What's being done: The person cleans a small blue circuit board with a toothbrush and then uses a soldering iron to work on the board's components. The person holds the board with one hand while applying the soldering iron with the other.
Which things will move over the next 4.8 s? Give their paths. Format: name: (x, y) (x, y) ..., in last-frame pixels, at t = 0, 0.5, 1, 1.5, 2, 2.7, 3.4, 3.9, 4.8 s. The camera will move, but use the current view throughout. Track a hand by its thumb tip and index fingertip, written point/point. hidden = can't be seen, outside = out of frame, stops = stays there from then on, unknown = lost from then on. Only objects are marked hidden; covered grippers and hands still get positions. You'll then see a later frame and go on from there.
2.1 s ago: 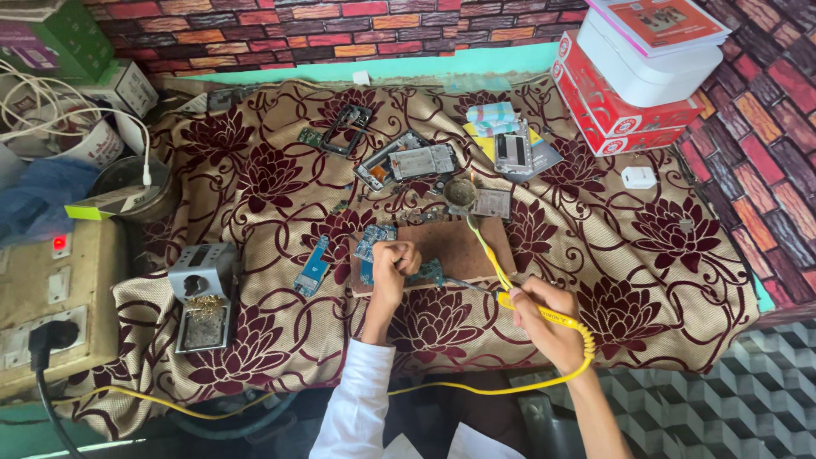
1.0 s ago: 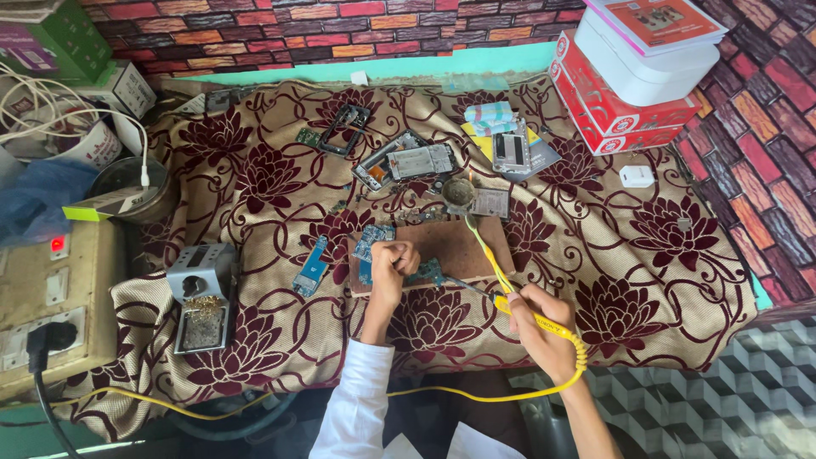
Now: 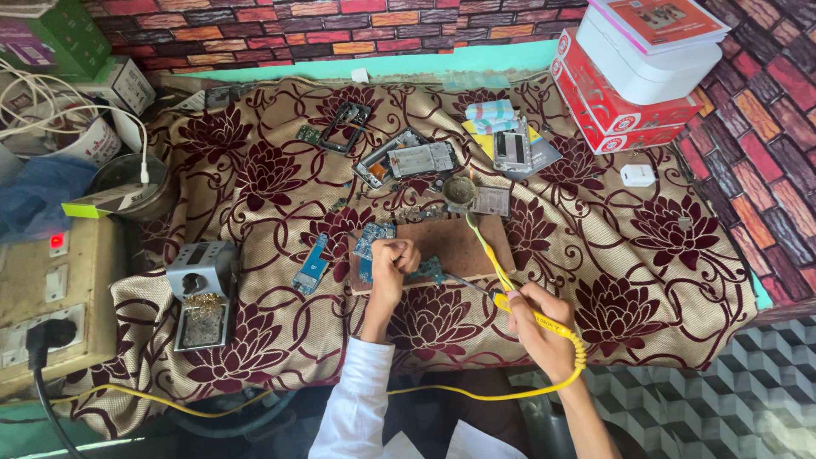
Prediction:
right hand: (512, 295)/(512, 314) (513, 298)/(514, 317) (510, 305)/(509, 322) (514, 310)/(511, 325) (515, 310)/(513, 328) (501, 310)/(501, 322) (506, 313)/(504, 324) (498, 309)/(501, 322) (500, 303)/(501, 313)

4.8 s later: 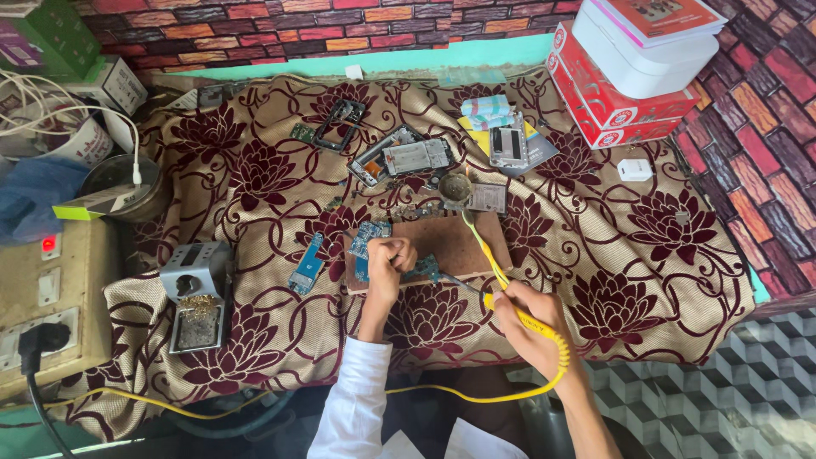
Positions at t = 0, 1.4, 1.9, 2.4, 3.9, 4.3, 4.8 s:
right hand: (497, 300)/(499, 311) (493, 297)/(500, 307) (500, 282)/(506, 295) (501, 295)/(508, 310) (489, 294)/(499, 310) (486, 301)/(493, 307) (487, 286)/(494, 295)

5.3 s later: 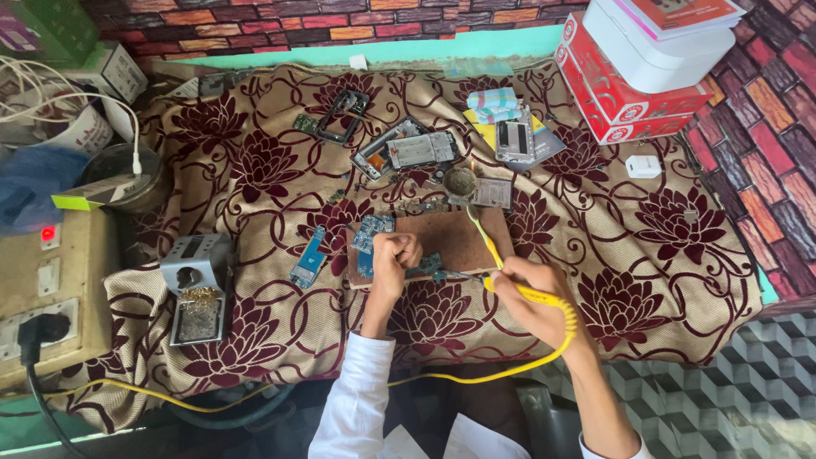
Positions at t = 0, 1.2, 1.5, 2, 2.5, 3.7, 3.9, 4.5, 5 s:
yellow soldering iron: (492, 284) (495, 292) (493, 290) (518, 273) (490, 195) (492, 195) (491, 197) (492, 198) (505, 204)
right hand: (496, 280)/(503, 291) (497, 290)/(502, 296) (495, 289)/(503, 297) (528, 268)/(530, 282) (495, 188)/(504, 199) (496, 189)/(504, 199) (493, 192)/(500, 200) (496, 192)/(504, 200) (512, 200)/(512, 210)

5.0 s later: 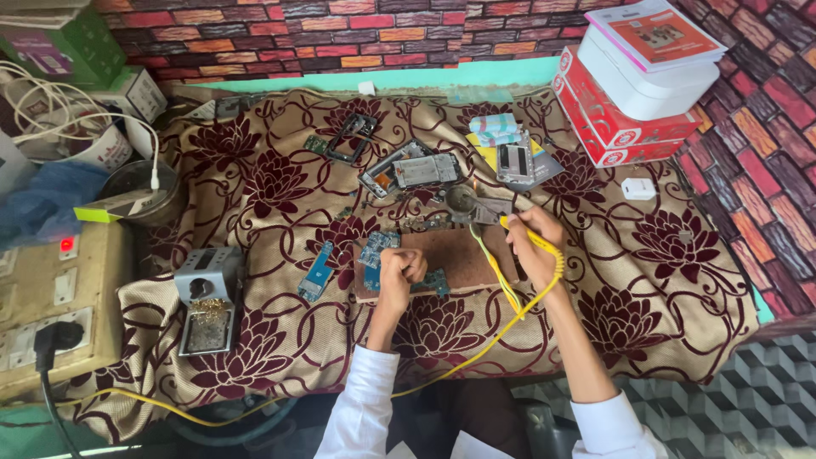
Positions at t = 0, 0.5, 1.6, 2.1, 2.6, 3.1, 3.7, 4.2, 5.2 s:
yellow soldering iron: (506, 222) (528, 303) (508, 320) (497, 323) (495, 311) (493, 301) (492, 294) (495, 289) (496, 286)
right hand: (513, 217)/(513, 227) (537, 300)/(541, 316) (517, 319)/(521, 333) (499, 324)/(507, 335) (500, 307)/(505, 317) (494, 299)/(505, 307) (492, 288)/(508, 299) stops

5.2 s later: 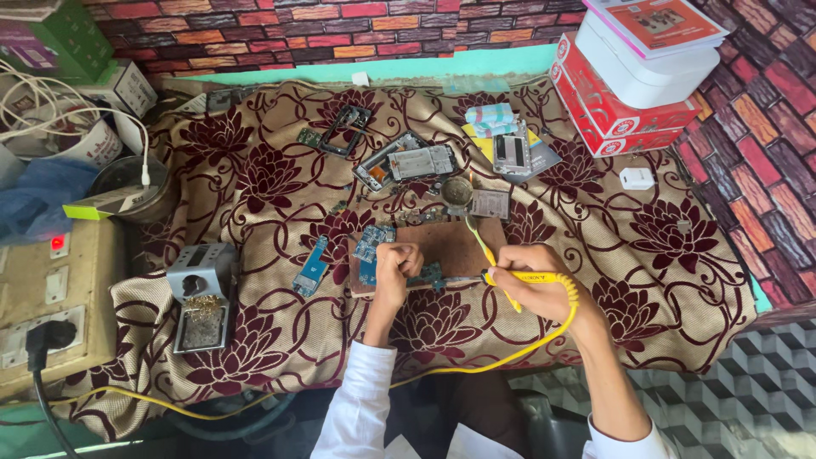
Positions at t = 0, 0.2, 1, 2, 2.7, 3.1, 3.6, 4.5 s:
yellow soldering iron: (492, 278) (494, 273) (506, 275) (494, 293) (500, 302) (494, 313) (493, 319) (486, 333)
right hand: (492, 276)/(506, 286) (495, 269)/(506, 282) (512, 266)/(526, 283) (483, 295)/(498, 301) (505, 298)/(510, 308) (498, 312)/(505, 322) (498, 318)/(505, 328) (489, 332)/(500, 347)

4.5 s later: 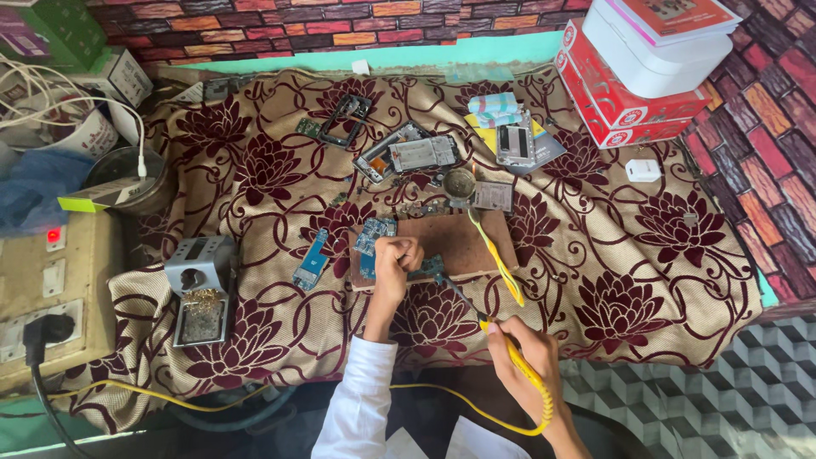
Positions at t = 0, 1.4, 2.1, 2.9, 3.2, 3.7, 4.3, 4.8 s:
right hand: (492, 327)/(503, 342) (488, 337)/(495, 347) (484, 327)/(492, 339) (484, 324)/(493, 341) (480, 320)/(490, 334) (491, 319)/(495, 329) (483, 320)/(490, 330) (493, 310)/(499, 325)

